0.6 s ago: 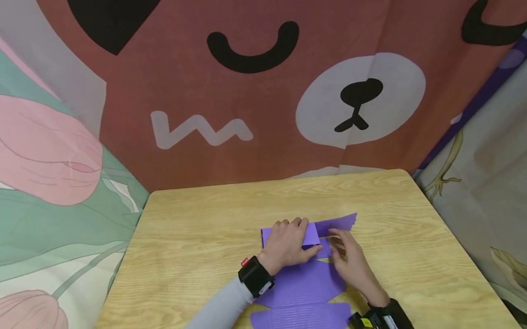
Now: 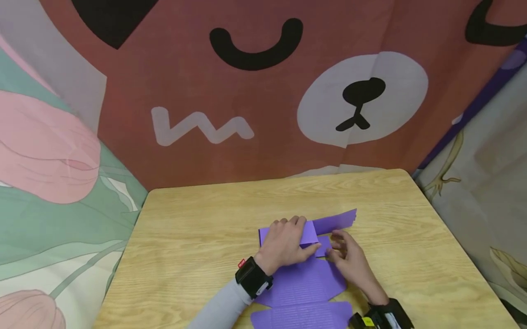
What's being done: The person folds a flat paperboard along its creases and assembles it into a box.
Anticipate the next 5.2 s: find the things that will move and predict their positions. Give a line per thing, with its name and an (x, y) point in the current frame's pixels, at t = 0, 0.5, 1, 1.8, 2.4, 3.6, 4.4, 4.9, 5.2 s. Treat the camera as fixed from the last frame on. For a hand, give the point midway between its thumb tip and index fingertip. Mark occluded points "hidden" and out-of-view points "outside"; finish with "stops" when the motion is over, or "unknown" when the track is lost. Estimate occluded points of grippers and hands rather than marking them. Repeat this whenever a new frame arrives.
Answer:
right hand: (332, 241) (326, 245) (321, 244) (320, 247) (329, 239) (340, 237) (325, 252) (316, 253) (316, 253)

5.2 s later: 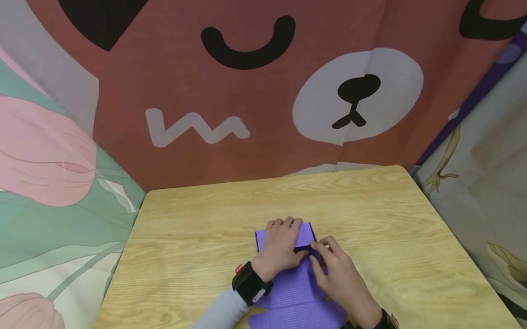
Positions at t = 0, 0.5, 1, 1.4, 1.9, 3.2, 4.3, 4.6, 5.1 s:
left hand: (306, 237) (288, 237) stops
right hand: (313, 252) (311, 257) (314, 254) (309, 251) (303, 241) (302, 235) (308, 236) stops

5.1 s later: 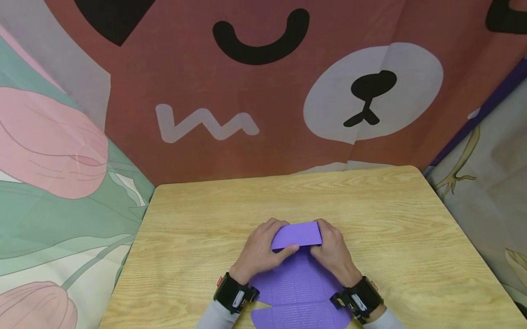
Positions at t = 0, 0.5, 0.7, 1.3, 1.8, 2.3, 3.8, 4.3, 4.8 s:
purple paperboard box: (296, 263) (296, 263) (296, 263) (296, 263) (296, 263) (294, 255) (294, 227) (298, 236) (299, 245)
left hand: (297, 237) (296, 237) (297, 237) (296, 237) (296, 236) (285, 227) (263, 212) (265, 229) (262, 227)
right hand: (316, 235) (316, 234) (316, 234) (316, 234) (316, 234) (322, 229) (326, 258) (345, 238) (340, 226)

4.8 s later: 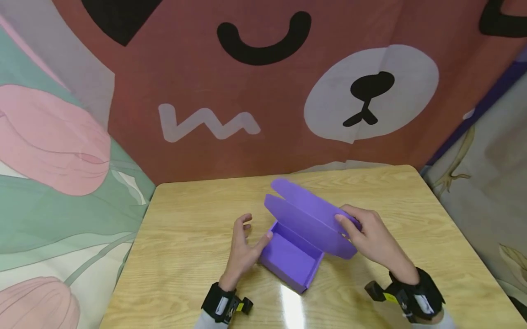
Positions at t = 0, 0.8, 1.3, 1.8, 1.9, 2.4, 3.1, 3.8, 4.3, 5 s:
purple paperboard box: (300, 241) (297, 247) (297, 247) (296, 247) (295, 246) (296, 247) (295, 247) stops
left hand: (263, 224) (272, 226) (268, 229) (266, 231) (266, 231) (265, 231) (266, 235) (271, 231) stops
right hand: (340, 222) (321, 213) (331, 225) (328, 230) (328, 230) (329, 231) (331, 235) (329, 232) (328, 231) (327, 236)

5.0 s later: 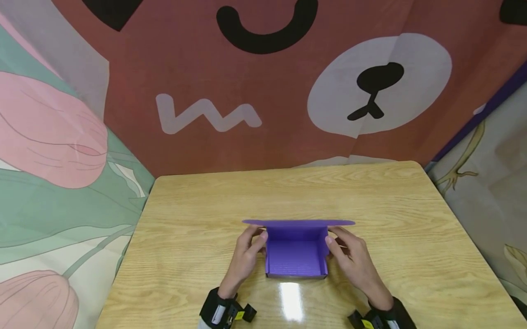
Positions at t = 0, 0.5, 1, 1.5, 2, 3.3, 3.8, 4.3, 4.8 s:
left hand: (271, 229) (271, 233) (271, 235) (272, 241) (269, 251) (267, 258) (271, 241) (274, 228) (277, 245)
right hand: (329, 233) (329, 237) (326, 239) (327, 244) (328, 251) (335, 264) (327, 245) (319, 250) (318, 248)

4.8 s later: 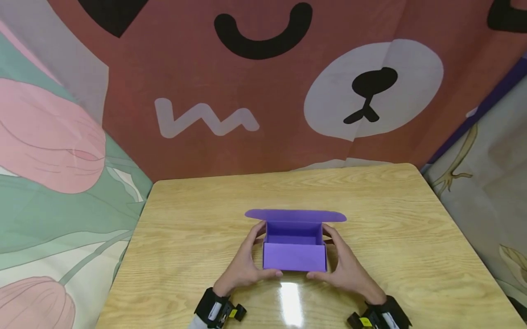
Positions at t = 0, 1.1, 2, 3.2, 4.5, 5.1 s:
left hand: (275, 248) (275, 247) (276, 248) (254, 228) (263, 232) (267, 231)
right hand: (316, 250) (314, 249) (314, 250) (337, 228) (326, 232) (323, 233)

